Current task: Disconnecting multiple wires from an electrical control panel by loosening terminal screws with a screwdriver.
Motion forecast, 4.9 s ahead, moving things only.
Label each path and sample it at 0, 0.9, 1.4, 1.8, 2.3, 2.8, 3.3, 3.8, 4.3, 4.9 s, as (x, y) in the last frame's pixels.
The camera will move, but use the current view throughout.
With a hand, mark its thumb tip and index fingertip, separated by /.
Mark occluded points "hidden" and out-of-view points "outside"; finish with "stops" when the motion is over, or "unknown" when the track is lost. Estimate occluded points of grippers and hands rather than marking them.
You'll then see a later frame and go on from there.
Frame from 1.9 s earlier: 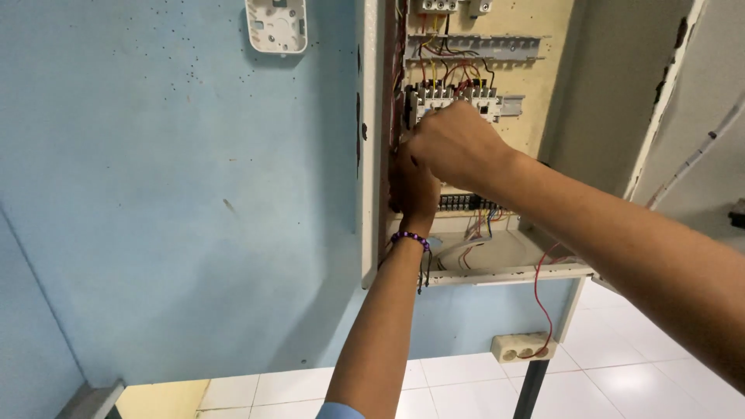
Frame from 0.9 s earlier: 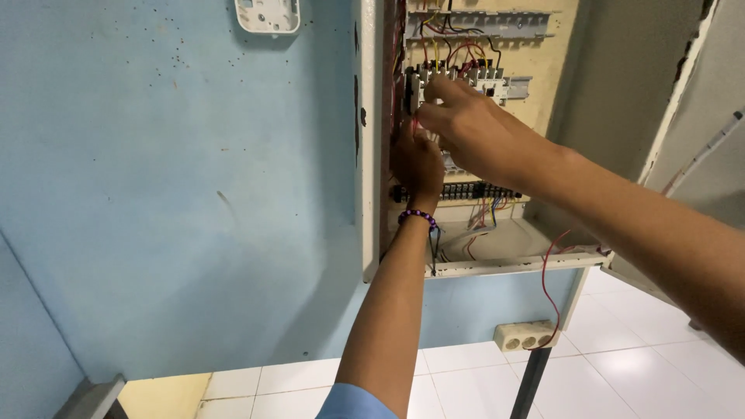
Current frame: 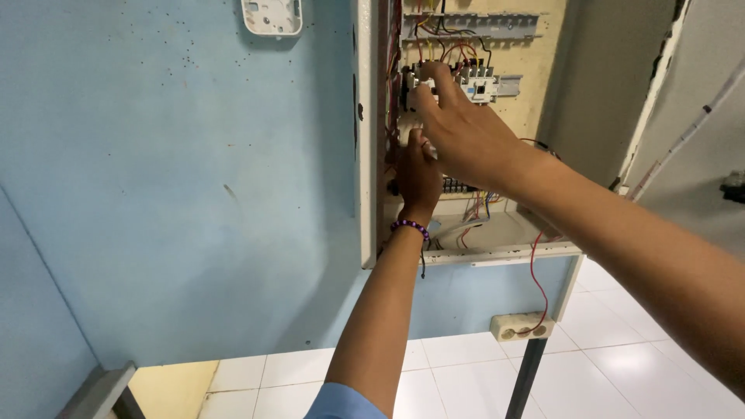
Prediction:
green screwdriver: hidden (435, 110) (472, 120) (532, 176) (531, 221) (554, 239) (576, 201) (541, 193) stops
red wire with black splice: (421, 142) (415, 143) (391, 183) (391, 186) (386, 192) (419, 191) (425, 193) (456, 140) stops
left hand: (423, 146)/(429, 143) (417, 150)/(427, 156) (421, 163)/(431, 161) (415, 172)/(418, 151) (396, 145)/(413, 145) (465, 204)/(482, 214) (486, 201)/(508, 210) (465, 129)/(487, 134) (464, 133)/(486, 139) (466, 133)/(489, 139)
right hand: (444, 137)/(428, 113) (425, 117)/(446, 106) (483, 119)/(494, 114) (560, 169)/(559, 181) (556, 215)/(552, 224) (582, 230)/(574, 237) (577, 212)/(585, 197) (539, 199)/(541, 188) stops

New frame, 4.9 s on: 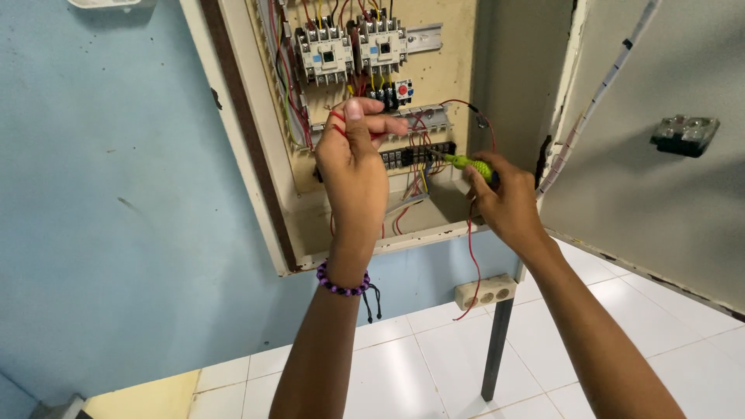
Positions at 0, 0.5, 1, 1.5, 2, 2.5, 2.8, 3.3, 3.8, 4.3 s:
green screwdriver: (468, 165) (446, 162) (448, 167) (455, 163) (456, 168) (451, 169) (458, 172) (454, 169) (442, 167) (457, 165)
red wire with black splice: (338, 122) (362, 107) (330, 43) (397, 380) (415, 404) (439, 241) (454, 233) (475, 224) stops
red wire: hidden hidden hidden hidden hidden (401, 133) (420, 123) stops
left hand: (347, 107)/(382, 111) (374, 98)/(408, 111) (340, 34)/(379, 64) (377, 383)/(399, 407) (400, 338)/(412, 356) (411, 147)/(416, 153) (415, 136)/(424, 140) (430, 130)/(432, 130) (431, 125)/(434, 129) (418, 129)/(427, 129)
right hand: (464, 172)/(467, 160) (449, 179)/(452, 185) (474, 190)/(452, 177) (456, 173)/(457, 177) (465, 177)/(466, 188) (453, 180)/(454, 195) (454, 183)/(464, 202) (455, 173)/(459, 192) (452, 194)/(454, 185) (455, 174)/(450, 158)

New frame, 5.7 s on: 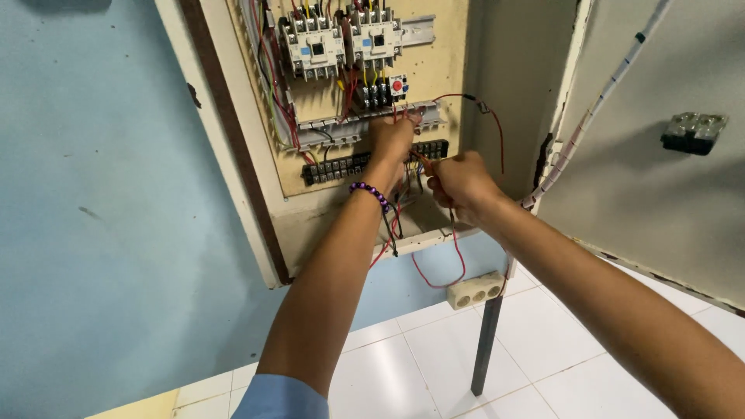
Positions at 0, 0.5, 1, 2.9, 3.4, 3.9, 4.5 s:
green screwdriver: (428, 166) (430, 163) (440, 164) (545, 379) hidden hidden (481, 136)
red wire with black splice: (454, 233) (447, 232) (436, 227) (398, 306) (410, 272) (410, 273) (391, 241)
long red wire with taped joint: (499, 134) (499, 134) (499, 134) (474, 377) hidden hidden hidden
red wire: (402, 115) (400, 113) (416, 114) (363, 144) (364, 151) (376, 144) (372, 156)
left hand: (415, 118)/(417, 119) (404, 119)/(411, 121) (416, 114)/(421, 123) (359, 183)/(374, 197) (370, 199)/(384, 217) (379, 191)/(395, 200) (344, 96)/(357, 89)
right hand: (433, 164)/(427, 176) (442, 199)/(442, 174) (445, 195)/(440, 178) (517, 387)/(519, 388) unknown

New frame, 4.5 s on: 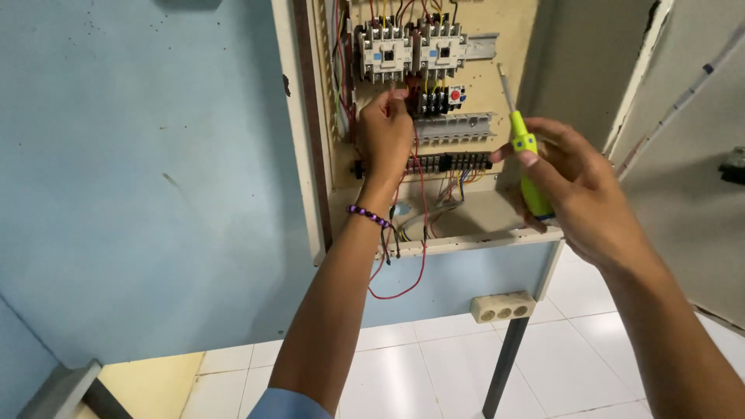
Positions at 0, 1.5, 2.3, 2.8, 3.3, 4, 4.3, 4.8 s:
green screwdriver: (524, 145) (488, 89) (444, 86) (436, 78) (437, 74) (436, 74) (432, 75) (436, 68)
red wire: (417, 157) (411, 93) (416, 142) (418, 151) (417, 147) (418, 154) (417, 151) (416, 146)
left hand: (398, 100)/(411, 95) (408, 98)/(409, 86) (417, 83)/(419, 81) (418, 82)/(421, 85) (416, 82)/(424, 84) (418, 81)/(427, 84) (418, 79)/(425, 84) (417, 91)/(423, 84)
right hand: (529, 158)/(520, 125) (476, 94)/(501, 75) (445, 94)/(441, 77) (440, 89)/(452, 80) (424, 81)/(449, 87) (469, 75)/(478, 97) (436, 88)/(464, 72) (431, 81)/(442, 62)

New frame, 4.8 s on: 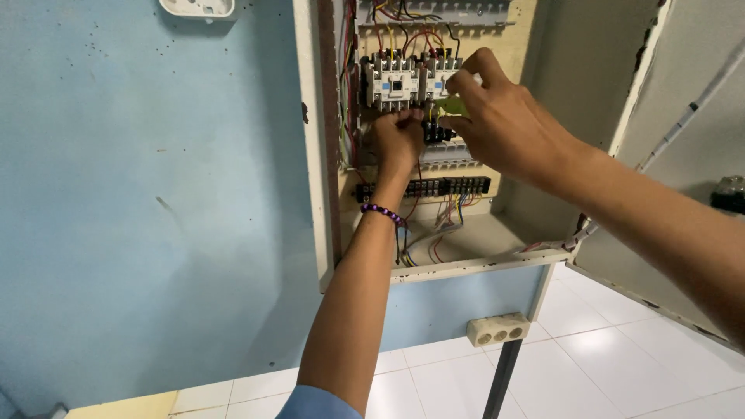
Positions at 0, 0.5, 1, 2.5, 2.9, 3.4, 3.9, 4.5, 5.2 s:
green screwdriver: (449, 105) (451, 103) (446, 107) (521, 97) (567, 105) (597, 115) (515, 66) (473, 62) (459, 61)
red wire: (419, 175) (420, 177) (421, 179) (485, 121) (574, 241) (421, 403) hidden hidden hidden
short red jumper wire: (419, 33) (419, 33) (419, 33) (419, 33) (419, 33) (419, 33) (435, 34) (425, 37) (429, 38)
left hand: (419, 123)/(426, 116) (417, 116)/(424, 115) (416, 117)/(422, 115) (376, 150)/(392, 152) (469, 306)/(476, 311) (465, 408)/(468, 402) (434, 58)/(440, 54) (414, 66)/(417, 41) (408, 52)/(417, 64)
right hand: (444, 117)/(455, 100) (456, 116)/(461, 92) (463, 114)/(463, 112) (519, 93)/(532, 88) (574, 94)/(585, 98) (601, 110)/(618, 112) (505, 74)/(522, 53) (476, 70)/(475, 61) (500, 90)/(475, 81)

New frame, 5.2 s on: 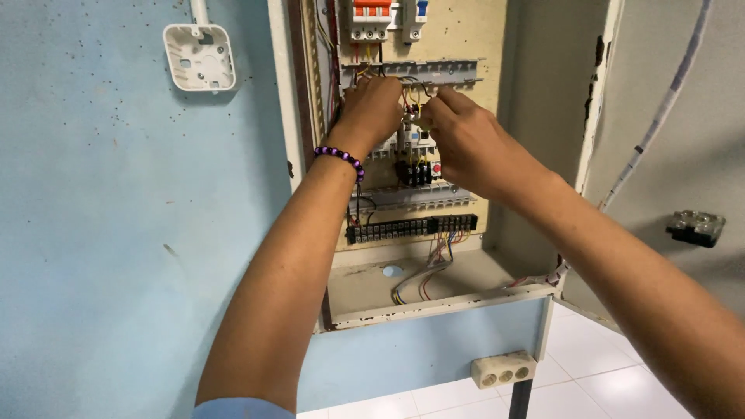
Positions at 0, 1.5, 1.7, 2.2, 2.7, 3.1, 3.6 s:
green screwdriver: (421, 118) hidden (421, 119) (439, 125) (461, 132) (481, 138) (496, 298)
short red jumper wire: (403, 95) (405, 95) (406, 94) (405, 95) (405, 66) hidden hidden
left hand: (384, 108)/(392, 118) (379, 101)/(385, 100) (381, 101)/(387, 98) (372, 99)/(384, 90) (400, 57)/(395, 54) (438, 204)/(431, 205) (466, 407)/(460, 372)
right hand: (461, 140)/(436, 134) (462, 152)/(426, 146) (433, 132)/(432, 125) (444, 143)/(430, 138) (460, 149)/(424, 131) (474, 142)/(496, 115) (468, 264)/(467, 251)

